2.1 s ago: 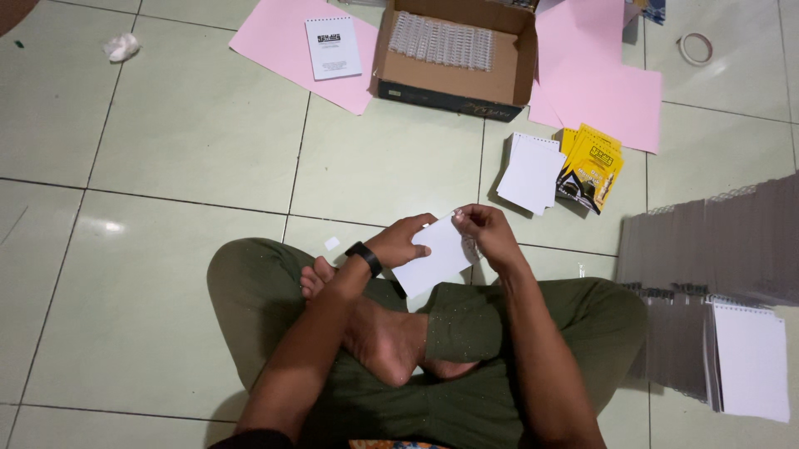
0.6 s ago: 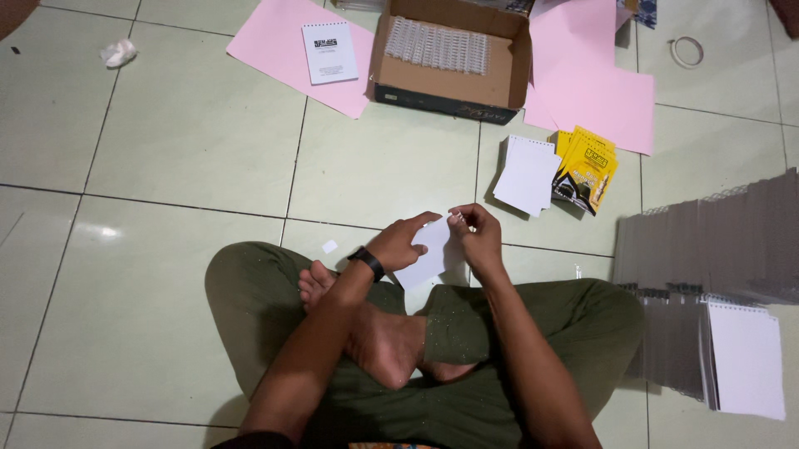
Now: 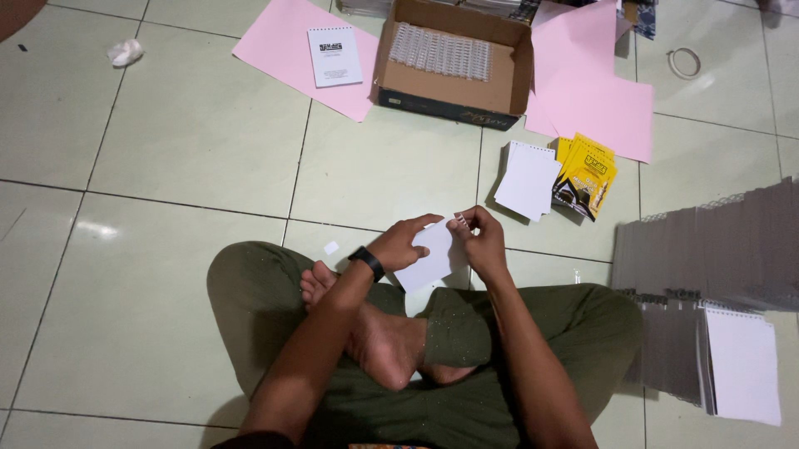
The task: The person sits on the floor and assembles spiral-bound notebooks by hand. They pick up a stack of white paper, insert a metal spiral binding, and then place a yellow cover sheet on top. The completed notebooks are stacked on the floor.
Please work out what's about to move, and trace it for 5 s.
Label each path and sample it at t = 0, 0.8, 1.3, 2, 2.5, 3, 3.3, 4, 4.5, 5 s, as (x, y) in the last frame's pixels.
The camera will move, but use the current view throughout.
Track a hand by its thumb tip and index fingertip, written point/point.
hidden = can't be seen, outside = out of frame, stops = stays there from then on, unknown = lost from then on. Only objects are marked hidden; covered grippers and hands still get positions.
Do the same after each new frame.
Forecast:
right hand: (449, 222)/(454, 219) (453, 229)/(460, 233) (455, 233)/(464, 234) (458, 240)/(466, 243) (459, 244)/(469, 243) (458, 234)/(465, 233) (454, 233)/(457, 231) (450, 230)/(455, 223) (450, 237)/(459, 225) (461, 249)/(468, 235)

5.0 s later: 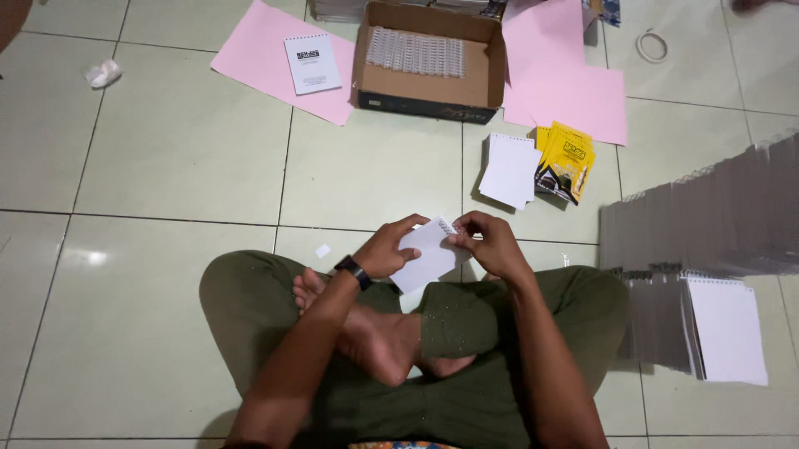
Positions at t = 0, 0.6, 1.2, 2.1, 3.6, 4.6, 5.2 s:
white spiral-bound notebook: (423, 254) (450, 305) (440, 354) (457, 364) (454, 346) (474, 342) (560, 330)
left hand: (419, 254)/(429, 223) (427, 300)/(444, 285) (444, 370)/(458, 361) (421, 355)/(454, 346) (434, 346)/(439, 325) (455, 343)/(458, 316) (551, 356)/(537, 307)
right hand: (447, 239)/(453, 226) (481, 309)/(490, 289) (520, 382)/(513, 354) (496, 378)/(499, 354) (488, 349)/(509, 338) (516, 341)/(525, 329) (572, 348)/(597, 312)

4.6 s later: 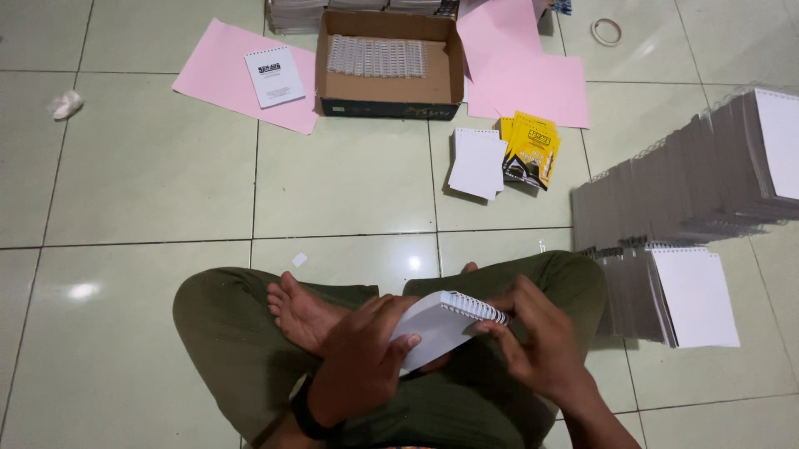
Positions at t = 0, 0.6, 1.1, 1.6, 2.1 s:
white spiral-bound notebook: (437, 328) (528, 310) (709, 291) (711, 289) (714, 302)
left hand: (416, 330)/(421, 305) (519, 336)/(504, 290) (706, 327)/(659, 287) (740, 326)/(650, 282) (706, 335)/(657, 276)
right hand: (479, 323)/(487, 310) (540, 326)/(563, 289) (742, 305)/(756, 280) (723, 302)/(731, 332) (724, 319)/(725, 306)

